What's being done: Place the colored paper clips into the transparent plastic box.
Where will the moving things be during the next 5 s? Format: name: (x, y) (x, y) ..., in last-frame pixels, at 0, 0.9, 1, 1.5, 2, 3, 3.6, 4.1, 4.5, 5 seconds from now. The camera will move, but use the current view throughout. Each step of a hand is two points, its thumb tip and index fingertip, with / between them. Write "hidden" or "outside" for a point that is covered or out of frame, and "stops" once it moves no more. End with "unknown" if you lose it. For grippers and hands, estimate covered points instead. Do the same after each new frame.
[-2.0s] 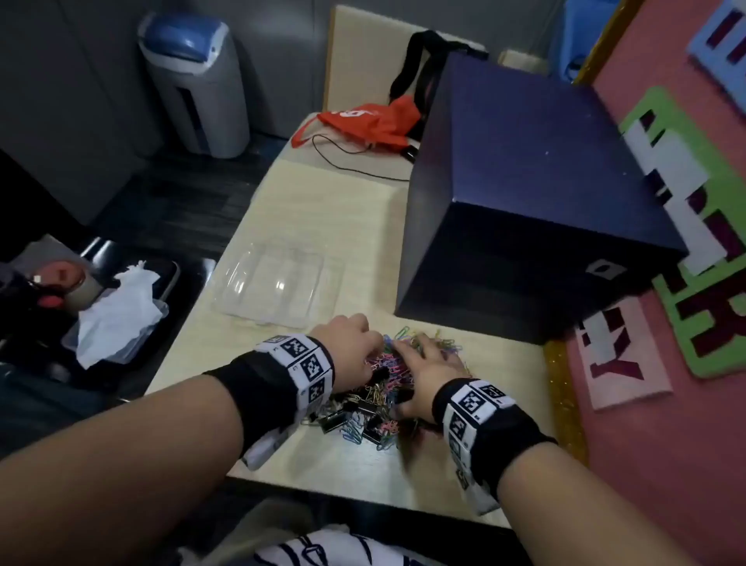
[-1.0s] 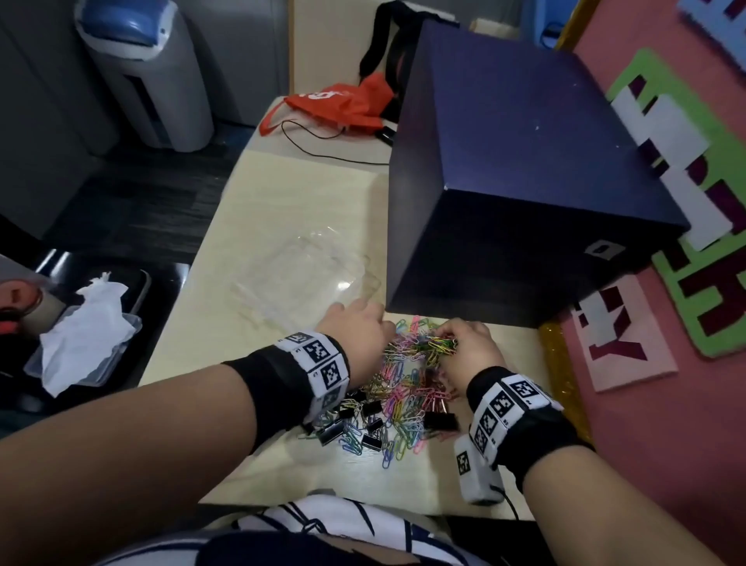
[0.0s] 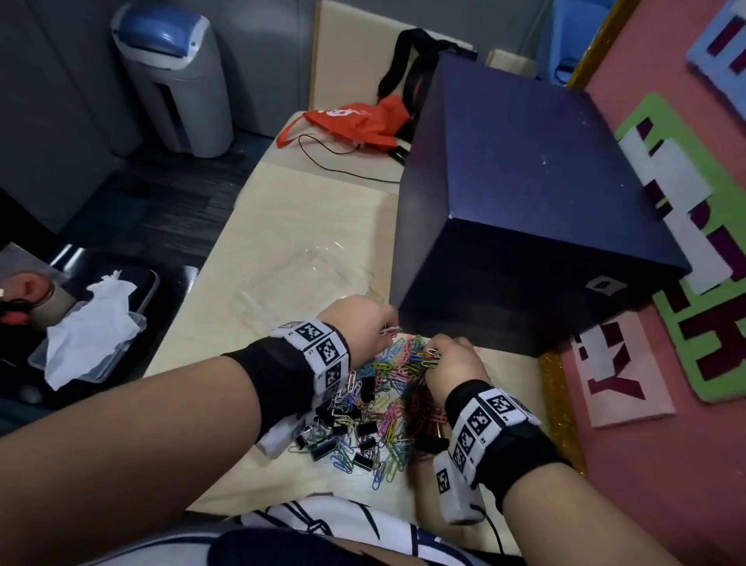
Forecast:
transparent plastic box: (305, 288) (320, 297) (323, 304) (325, 304) (315, 297) (315, 297) (329, 298) (318, 299) stops
bunch of colored paper clips: (429, 354) (384, 336) (367, 322) (341, 306) hidden hidden hidden hidden hidden hidden
bunch of colored paper clips: (390, 331) (315, 327) (315, 327) hidden hidden hidden hidden hidden hidden hidden
bunch of colored paper clips: hidden hidden hidden hidden hidden (425, 351) (348, 297) hidden hidden hidden
bunch of colored paper clips: hidden hidden hidden hidden hidden hidden hidden hidden (447, 370) (423, 377)
left hand: (394, 333)/(395, 323) (284, 307)/(301, 297) (284, 312)/(307, 300) (298, 306)/(316, 292) (395, 379)/(407, 349) (387, 332)/(393, 318) (318, 311)/(327, 298) (339, 347)/(348, 345) (357, 366)/(376, 358) (369, 364)/(384, 360)
right hand: (444, 370)/(426, 349) (382, 344)/(376, 334) (366, 332)/(359, 324) (353, 306)/(355, 284) (409, 412)/(415, 352) (437, 360)/(422, 345) (346, 298)/(352, 284) (400, 379)/(376, 350) (433, 368)/(448, 348) (426, 383)/(418, 367)

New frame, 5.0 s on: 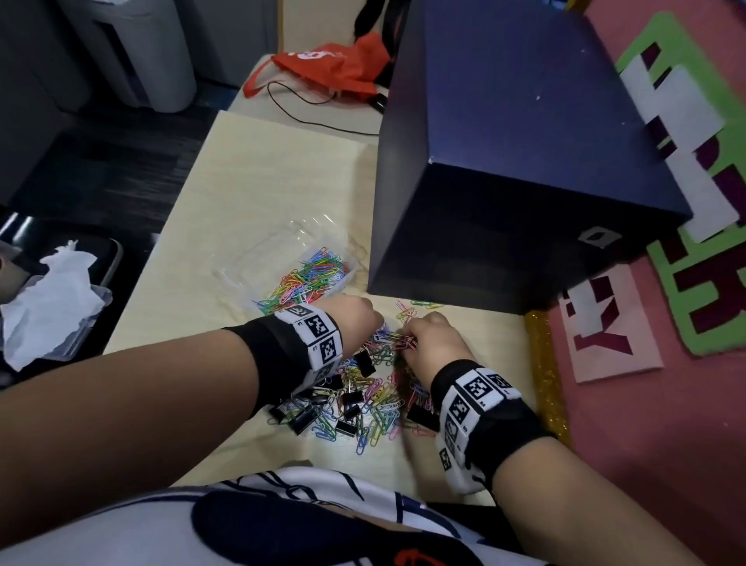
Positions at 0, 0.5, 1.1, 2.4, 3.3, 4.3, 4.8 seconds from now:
bunch of colored paper clips: (406, 341) (388, 316) (320, 267) hidden hidden hidden hidden
bunch of colored paper clips: hidden hidden hidden hidden hidden (396, 341) (356, 297)
left hand: (348, 330)/(365, 325) (335, 270)/(341, 261) (276, 278)/(290, 277) (365, 364)/(373, 346) (378, 345)/(394, 330) (362, 332)/(364, 321) (322, 275)/(321, 257)
right hand: (409, 347)/(401, 330) (390, 318)/(389, 307) (327, 272)/(326, 260) (446, 339)/(421, 322) (399, 369)/(399, 332) (410, 345)/(398, 331) (353, 305)/(362, 298)

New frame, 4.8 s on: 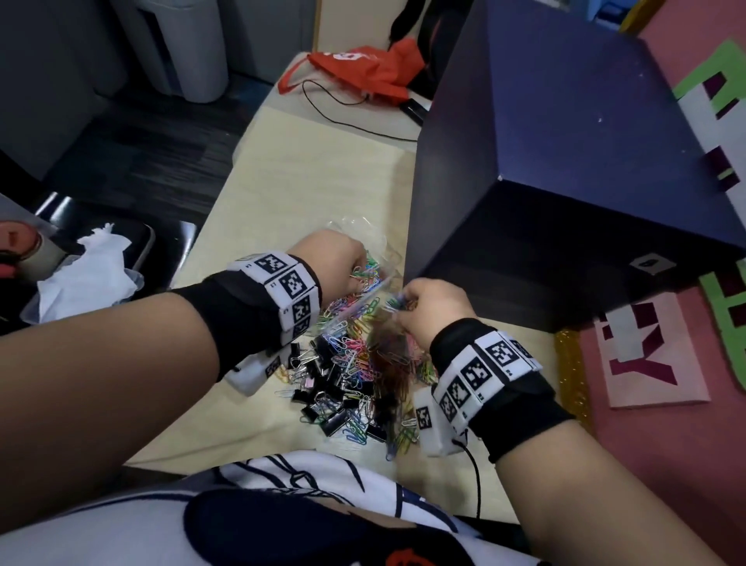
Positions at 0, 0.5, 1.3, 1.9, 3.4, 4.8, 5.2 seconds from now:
transparent plastic box: (347, 266) (331, 265) stops
bunch of colored paper clips: (396, 303) (370, 291) hidden hidden hidden hidden hidden
left hand: (365, 279)/(364, 261) (346, 313)/(336, 304) (372, 327)/(379, 322) (402, 362)/(427, 350) (388, 406)/(381, 386) (407, 416)/(420, 356) (395, 371)/(407, 349)
right hand: (393, 311)/(401, 304) (394, 296)/(383, 293) (429, 356)/(407, 330) (502, 384)/(504, 358) (447, 415)/(470, 404) (434, 443)/(453, 438) (415, 411)/(443, 350)

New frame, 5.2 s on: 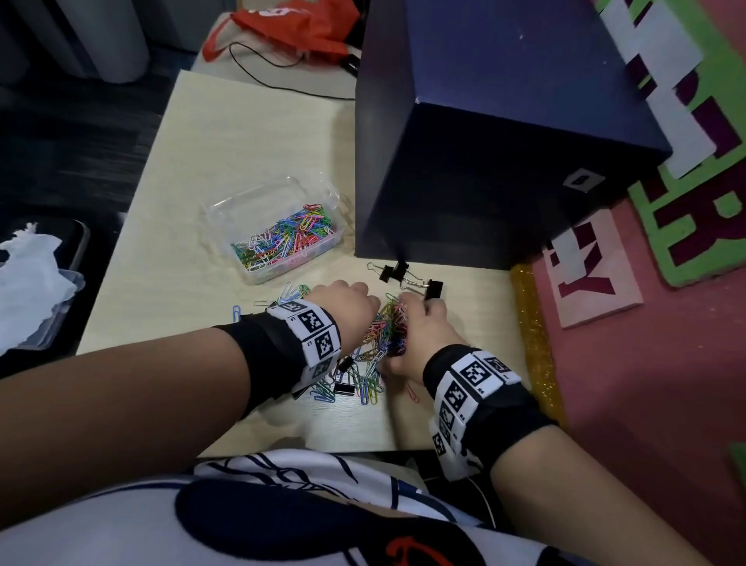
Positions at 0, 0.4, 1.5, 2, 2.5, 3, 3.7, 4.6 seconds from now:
transparent plastic box: (275, 226) (275, 226) (286, 229) (287, 228) (284, 225) (289, 233) stops
bunch of colored paper clips: (394, 327) (389, 319) (361, 280) hidden hidden hidden hidden hidden
left hand: (356, 327)/(366, 305) (357, 312)/(359, 303) (293, 268)/(293, 274) (297, 259)/(312, 236) (320, 273)/(321, 257) (339, 332)/(341, 312) (330, 338)/(347, 321) (329, 329)/(341, 308)
right hand: (380, 361)/(401, 299) (403, 330)/(387, 313) (363, 285)/(358, 274) (349, 263)/(340, 258) (395, 315)/(370, 309) (420, 332)/(395, 307) (415, 388)/(427, 334) (367, 348)/(372, 328)

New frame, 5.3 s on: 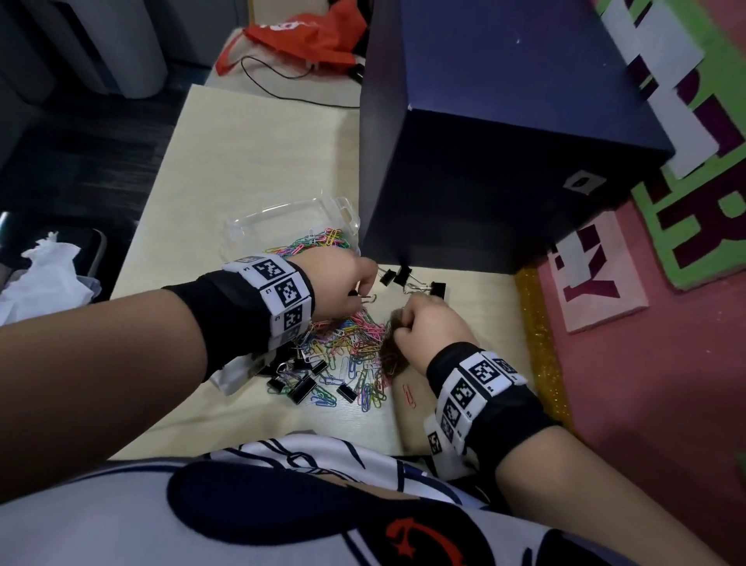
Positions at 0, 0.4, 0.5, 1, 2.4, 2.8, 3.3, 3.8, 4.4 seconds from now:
black binder clip: hidden hidden hidden hidden (333, 356) (355, 312) (382, 301) stops
small black binder clip: hidden hidden hidden hidden hidden (390, 309) (424, 281) stops
left hand: (359, 297)/(362, 292) (366, 295)/(376, 288) (347, 318)/(352, 319) (316, 371)/(323, 361) (336, 369)/(340, 340) (345, 329)/(367, 300) (345, 319)/(362, 315) (323, 362)/(332, 353) (340, 348)/(334, 345)
right hand: (403, 327)/(405, 322) (398, 322)/(393, 318) (379, 355)/(376, 353) (351, 404)/(336, 378) (364, 362)/(367, 362) (400, 307)/(396, 306) (423, 304)/(420, 293) (409, 331)/(402, 323) (385, 335)/(377, 331)

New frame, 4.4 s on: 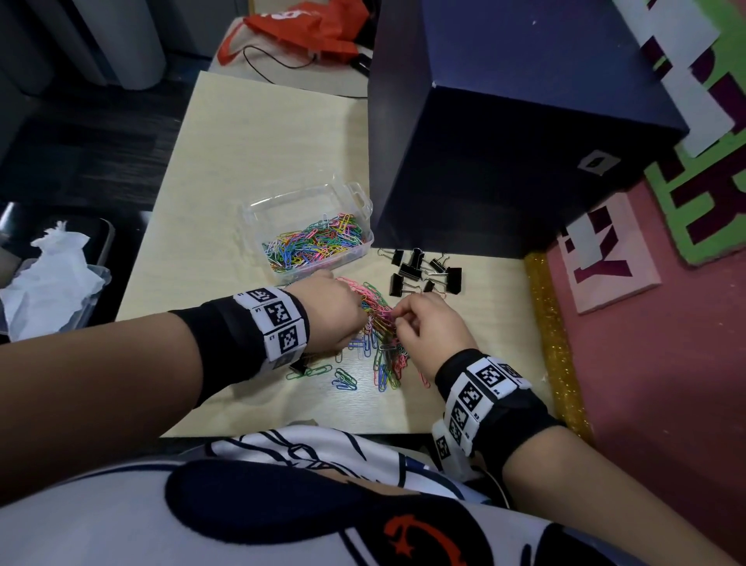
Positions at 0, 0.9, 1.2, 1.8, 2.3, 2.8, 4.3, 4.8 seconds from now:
bunch of colored paper clips: hidden (409, 319) (384, 324) (371, 318) (378, 307) (347, 238) hidden hidden
left hand: (357, 329)/(350, 326) (361, 353)/(376, 301) (357, 319)/(369, 302) (367, 295)/(370, 286) (341, 242)/(344, 227) (304, 259)/(313, 243) (304, 292)/(309, 274) (287, 268)/(303, 258)
right hand: (400, 317)/(392, 313) (394, 336)/(427, 309) (378, 344)/(393, 311) (372, 332)/(378, 305) (395, 312)/(380, 299) (351, 243)/(342, 235) (372, 307)/(344, 269) (346, 300)/(311, 271)

